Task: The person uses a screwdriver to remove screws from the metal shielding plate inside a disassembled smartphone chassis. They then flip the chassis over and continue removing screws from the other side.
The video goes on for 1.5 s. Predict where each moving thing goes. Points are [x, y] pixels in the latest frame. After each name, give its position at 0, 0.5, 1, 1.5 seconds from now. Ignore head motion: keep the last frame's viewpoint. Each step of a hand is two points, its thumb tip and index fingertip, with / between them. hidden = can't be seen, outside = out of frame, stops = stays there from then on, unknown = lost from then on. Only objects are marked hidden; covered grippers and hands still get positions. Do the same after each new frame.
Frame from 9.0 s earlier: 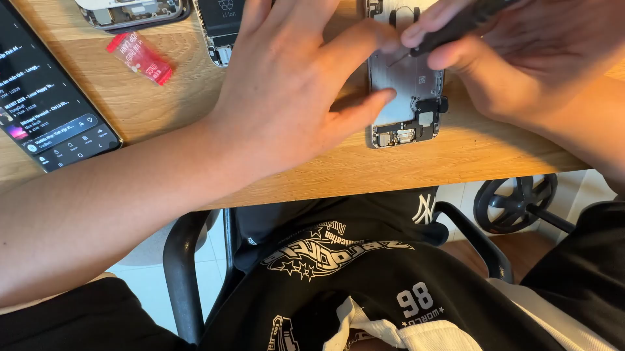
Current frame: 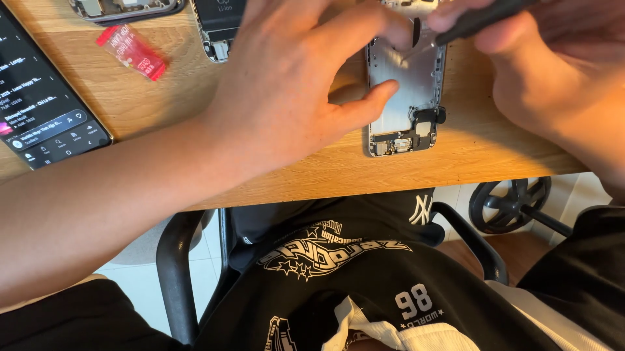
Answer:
black precision screwdriver: [485, 18] [495, 29] [498, 34] [494, 40]
left hand: [391, 89]/[388, 38] [397, 73]/[392, 70] [390, 72]/[392, 77] [391, 72]/[391, 80]
right hand: [507, 27]/[449, 23] [507, 38]/[461, 28] [508, 48]/[475, 29] [497, 54]/[475, 35]

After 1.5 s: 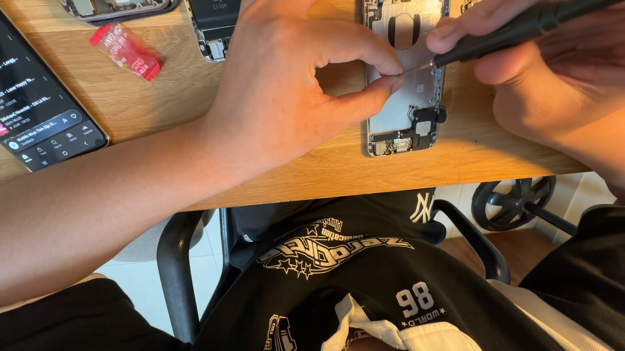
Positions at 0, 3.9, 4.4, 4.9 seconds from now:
black precision screwdriver: [498, 38] [457, 87] hidden hidden
silver smartphone chassis: [403, 74] [391, 49] [408, 67] [406, 69]
left hand: [392, 71]/[391, 80] [382, 140]/outside [389, 156]/outside [405, 116]/[383, 12]
right hand: [501, 52]/[478, 32] [435, 117]/[440, 100] unknown

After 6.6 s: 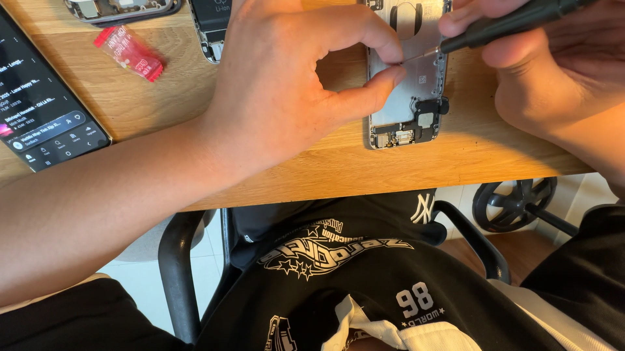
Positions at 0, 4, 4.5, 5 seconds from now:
black precision screwdriver: [500, 26] hidden [486, 37] [495, 63]
left hand: [394, 61]/[384, 70] [400, 84]/[402, 88] [401, 85]/[403, 89] [365, 72]/[391, 52]

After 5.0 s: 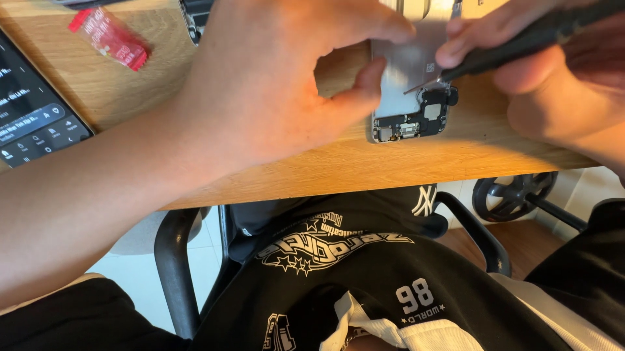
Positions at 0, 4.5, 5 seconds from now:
black precision screwdriver: [510, 49] hidden outside
left hand: [369, 59]/[398, 37] [390, 49]/[374, 17] [400, 34]/[383, 34]

